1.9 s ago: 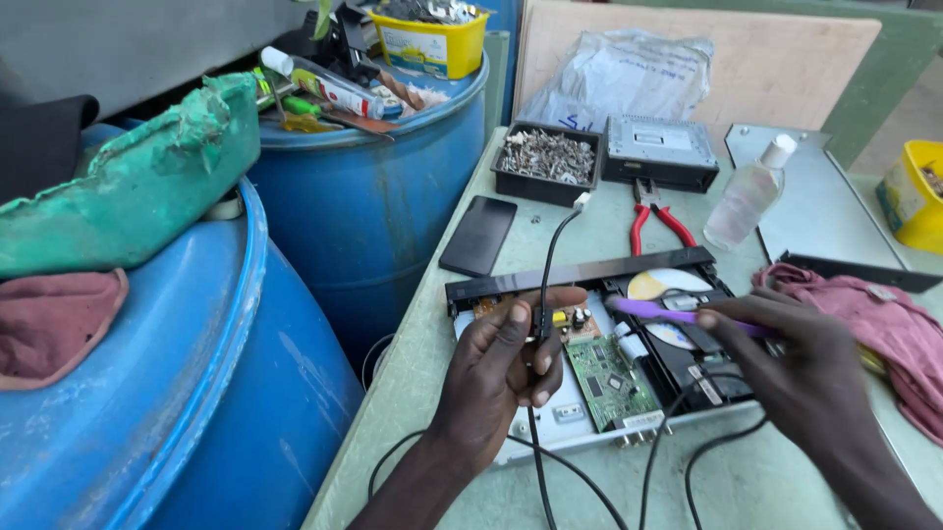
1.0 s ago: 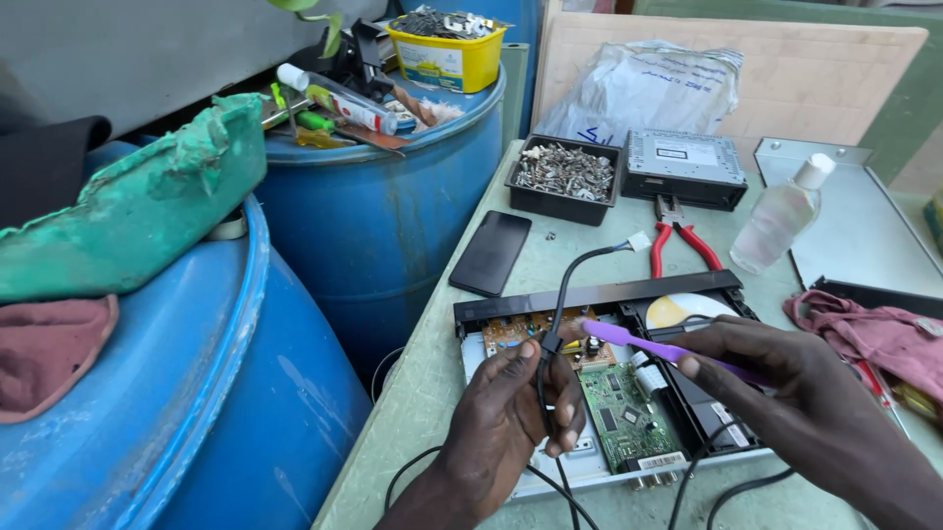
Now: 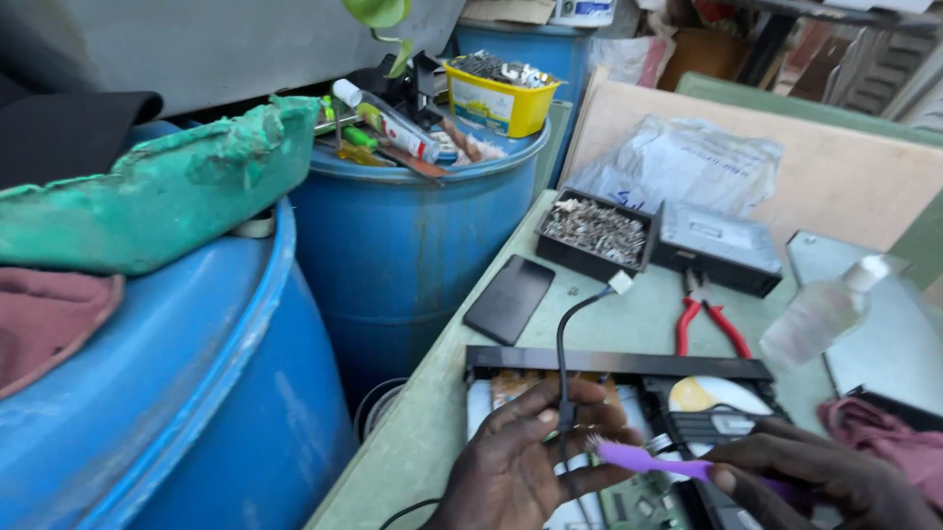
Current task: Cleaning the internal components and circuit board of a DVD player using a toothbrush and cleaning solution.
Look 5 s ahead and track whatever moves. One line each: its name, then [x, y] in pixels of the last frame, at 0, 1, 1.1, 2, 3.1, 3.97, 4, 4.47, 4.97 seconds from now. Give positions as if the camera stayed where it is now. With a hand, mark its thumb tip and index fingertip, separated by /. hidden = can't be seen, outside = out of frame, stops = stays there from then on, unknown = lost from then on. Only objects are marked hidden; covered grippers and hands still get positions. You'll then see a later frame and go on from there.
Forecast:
purple toothbrush: [690, 468] [705, 444] [719, 454] [743, 446] [657, 475] [733, 433] [733, 433] [671, 449] [660, 454]
black power cable with white connector: [566, 449] [569, 501] [563, 495] [576, 504] [569, 515] [558, 527] [558, 527] [572, 505] [585, 508]
left hand: [561, 412]/[595, 398] [566, 429]/[597, 426] [558, 415]/[591, 418] [572, 423]/[599, 409] [586, 449]/[575, 466] [577, 446]/[566, 464] [574, 443]/[566, 462] [580, 429]/[589, 420] [583, 433]/[598, 410]
right hand: [709, 476]/[694, 467] [729, 462]/[707, 433] [738, 468]/[723, 449] [769, 455]/[748, 446] [684, 491]/[668, 471] [745, 458]/[746, 445] [769, 443]/[773, 441] [687, 478]/[652, 487] [675, 485]/outside

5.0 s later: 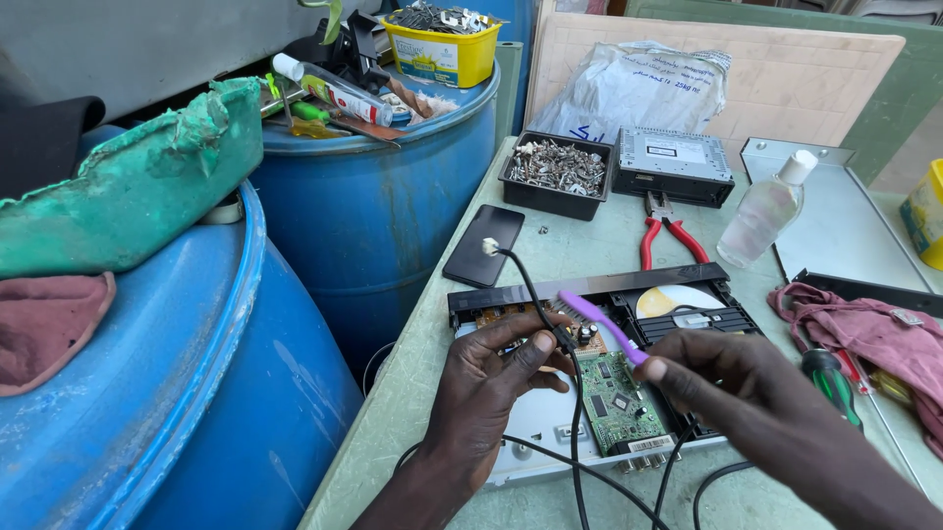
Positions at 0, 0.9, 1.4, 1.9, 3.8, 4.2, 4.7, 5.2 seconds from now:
purple toothbrush: [626, 346] [740, 382] [809, 396] [910, 416] [881, 428] stops
black power cable with white connector: [578, 412] [550, 410] [560, 409] [618, 482] [805, 452] stops
clear bottle with white cap: [763, 215] [763, 215] [763, 215] [763, 215] [763, 215] [758, 194] [579, 355] [558, 356]
left hand: [555, 338]/[568, 318] [480, 296]/[493, 278] [459, 291]/[502, 289] [591, 379]/[600, 348] [541, 415]/[555, 372] [436, 294]/[445, 264] [467, 311]/[473, 279] [475, 326]/[479, 288]
right hand: [639, 367]/[647, 413] [785, 438]/[761, 418] unknown

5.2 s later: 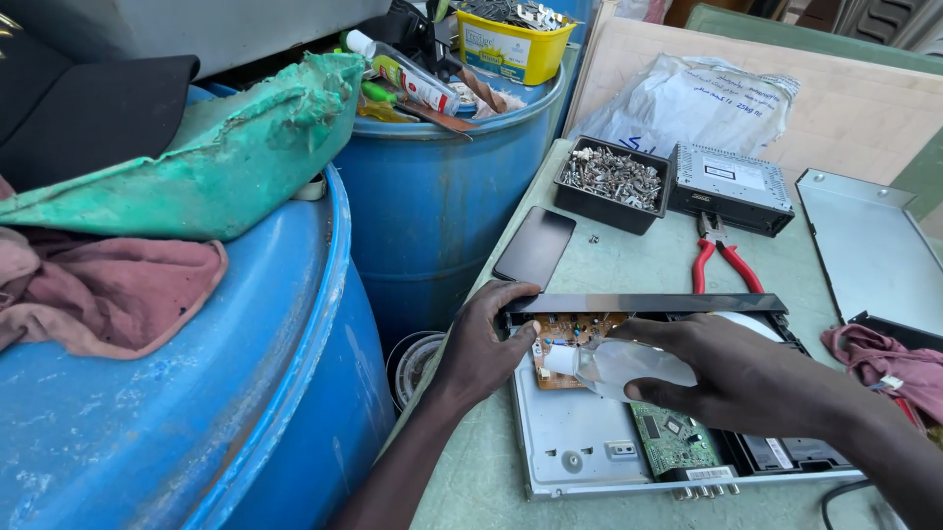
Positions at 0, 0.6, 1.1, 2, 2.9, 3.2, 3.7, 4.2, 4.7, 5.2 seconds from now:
purple toothbrush: outside outside outside outside outside [622, 407] [571, 402] [608, 416] [569, 395] [578, 401]
clear bottle with white cap: [626, 368] [621, 377] [622, 373] [848, 264] [826, 262] stops
open DVD player: [670, 400] [671, 404] [671, 404] [673, 394] [675, 384] [666, 386] [666, 392] [663, 385] stops
left hand: [534, 326]/[540, 287] [528, 329]/[537, 289] [525, 330]/[538, 290] [535, 322]/[544, 287] [520, 307]/[538, 278] [517, 301]/[533, 289] stops
right hand: [631, 390]/[613, 328] [625, 402]/[597, 342] [631, 397]/[605, 339] [832, 267]/[861, 241] [908, 438]/[892, 401] [668, 444]/[639, 405] [596, 440]/[583, 400] [640, 452]/[617, 414] [597, 436]/[585, 411] [602, 431]/[585, 411]

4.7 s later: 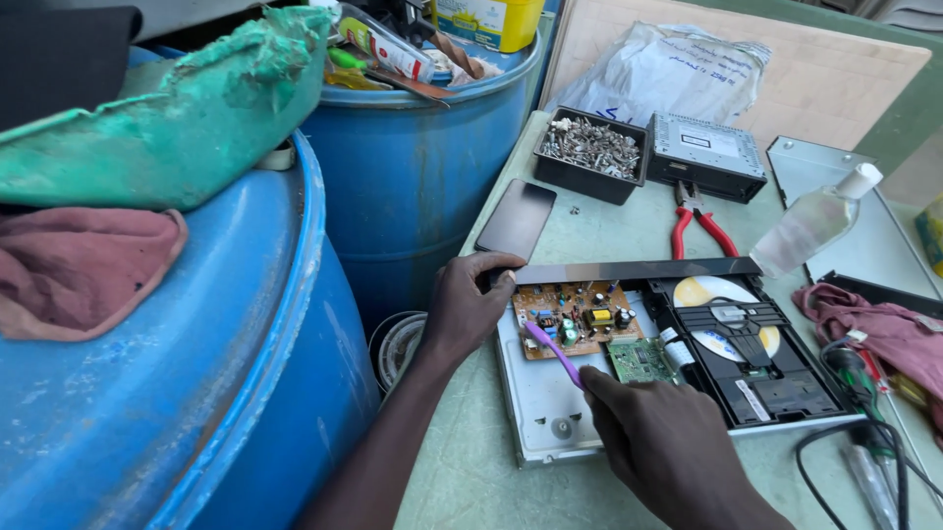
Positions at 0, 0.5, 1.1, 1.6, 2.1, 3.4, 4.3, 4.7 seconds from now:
purple toothbrush: [569, 367] [578, 371] [590, 360] [595, 355] [583, 350] [587, 344] [597, 340] [613, 411]
left hand: [512, 274]/[525, 263] [510, 274]/[522, 260] [509, 275]/[522, 261] [509, 275]/[521, 261] [509, 275]/[522, 262] [510, 275]/[524, 262] [508, 274]/[524, 263] [535, 289]/[523, 268]
right hand: [599, 405]/[585, 381] [604, 400]/[585, 381] [630, 378]/[596, 353] [630, 359]/[604, 345] [618, 350]/[600, 333] [622, 354]/[615, 335] [632, 349]/[642, 347] [652, 481]/[642, 454]

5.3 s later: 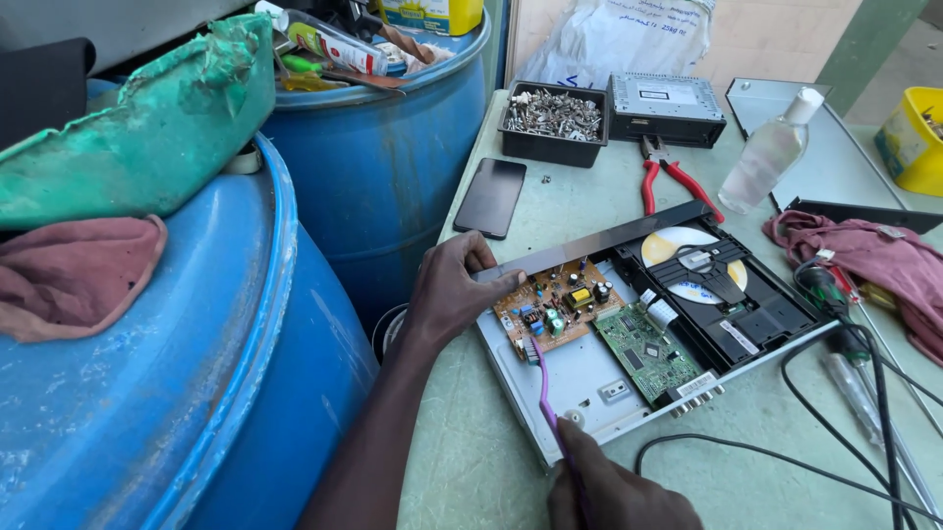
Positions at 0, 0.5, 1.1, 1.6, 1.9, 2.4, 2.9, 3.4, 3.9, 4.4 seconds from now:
purple toothbrush: [545, 402] [543, 398] [549, 381] [557, 394] [552, 390] [545, 385] [587, 381] [585, 339] [576, 327] [573, 332]
right hand: [566, 475]/[557, 416] [573, 480]/[553, 412] [591, 443]/[553, 396] [598, 458]/[557, 410] [589, 459]/[553, 410] [577, 434]/[551, 400] [643, 439]/[616, 395] [633, 340]/[609, 334] [617, 324]/[595, 313] [618, 325]/[599, 316]

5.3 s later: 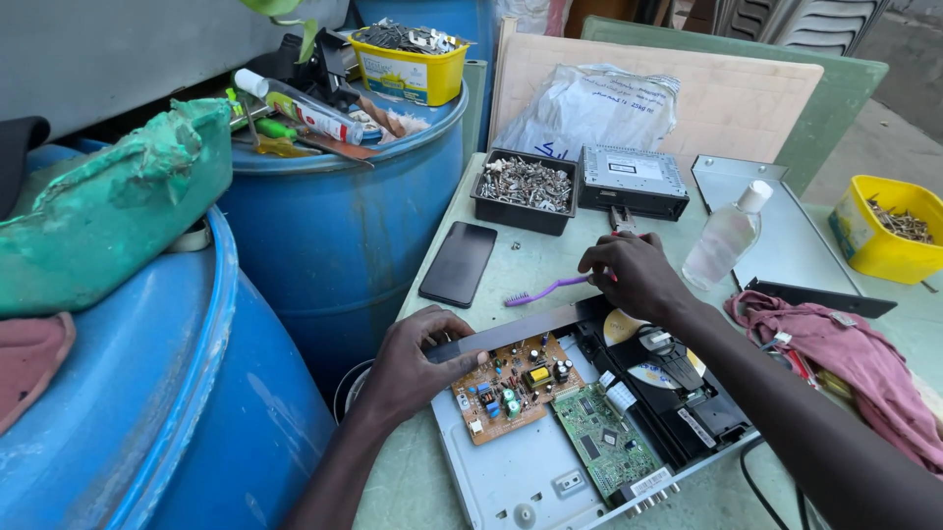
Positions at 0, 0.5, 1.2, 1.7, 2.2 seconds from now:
black power cable with white connector: [802, 503] [802, 503] [816, 458] [828, 465] [830, 468]
left hand: [486, 356]/[475, 338] [482, 346]/[474, 351] [469, 336]/[473, 343] stops
right hand: [594, 279]/[585, 275] [836, 334]/[825, 336] [743, 331]/[760, 342] [810, 294]/[820, 301] [749, 321]/[764, 331]

